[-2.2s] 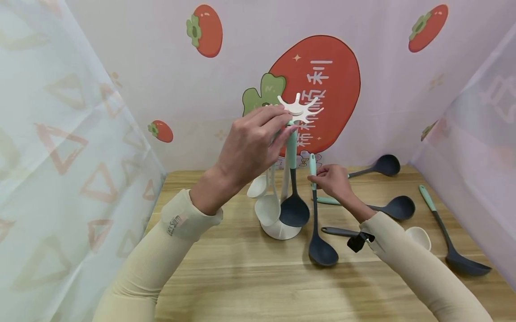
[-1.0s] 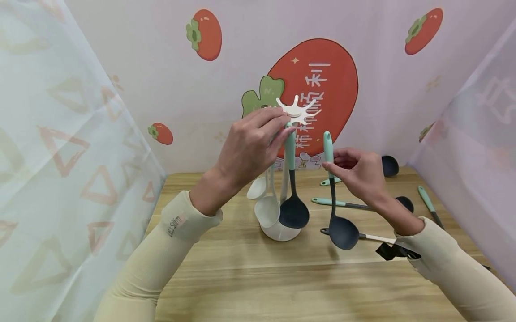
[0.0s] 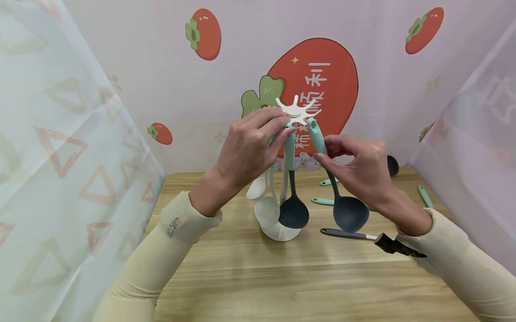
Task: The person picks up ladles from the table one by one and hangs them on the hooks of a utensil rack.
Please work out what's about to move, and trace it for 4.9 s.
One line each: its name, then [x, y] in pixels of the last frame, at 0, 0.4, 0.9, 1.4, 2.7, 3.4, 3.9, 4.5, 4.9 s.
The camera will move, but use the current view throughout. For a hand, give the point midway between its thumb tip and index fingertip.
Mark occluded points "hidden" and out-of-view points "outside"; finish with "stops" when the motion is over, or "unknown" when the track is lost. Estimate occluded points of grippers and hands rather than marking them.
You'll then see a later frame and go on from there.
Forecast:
dark ladle with mint handle: [332, 178] [327, 177] [316, 175] [309, 170] [302, 171] [298, 171] stops
right hand: [315, 151] [310, 149] [303, 150] [299, 148] [297, 152] [319, 162] [333, 168] [345, 187] [343, 208]

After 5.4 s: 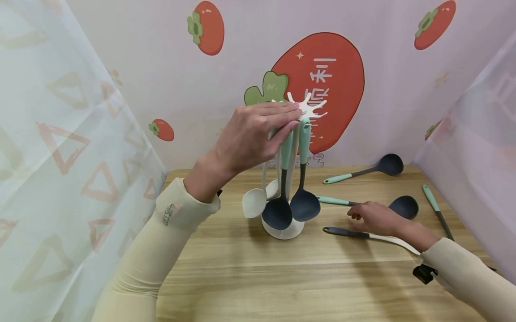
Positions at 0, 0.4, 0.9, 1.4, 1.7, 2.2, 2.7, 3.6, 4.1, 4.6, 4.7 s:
white ladle with gray handle: [379, 237] [379, 237] [378, 237] [379, 237] [380, 237] [380, 234] [382, 227] [395, 218] [404, 218] [408, 216] [409, 216]
right hand: [346, 223] [349, 236] [348, 238] [346, 237] [347, 236] [348, 230] [356, 220] [377, 206] [387, 202] [394, 199] [395, 199]

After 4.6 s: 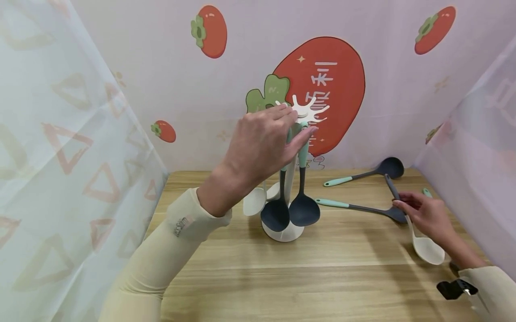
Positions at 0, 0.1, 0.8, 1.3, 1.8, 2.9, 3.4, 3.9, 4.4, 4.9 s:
white ladle with gray handle: [408, 219] [409, 219] [407, 215] [397, 206] [385, 200] [365, 185] [356, 179] [347, 174] [340, 175] [334, 174]
right hand: [395, 202] [396, 201] [396, 198] [388, 191] [379, 184] [358, 170] [346, 164] [335, 158] [328, 156] [320, 157]

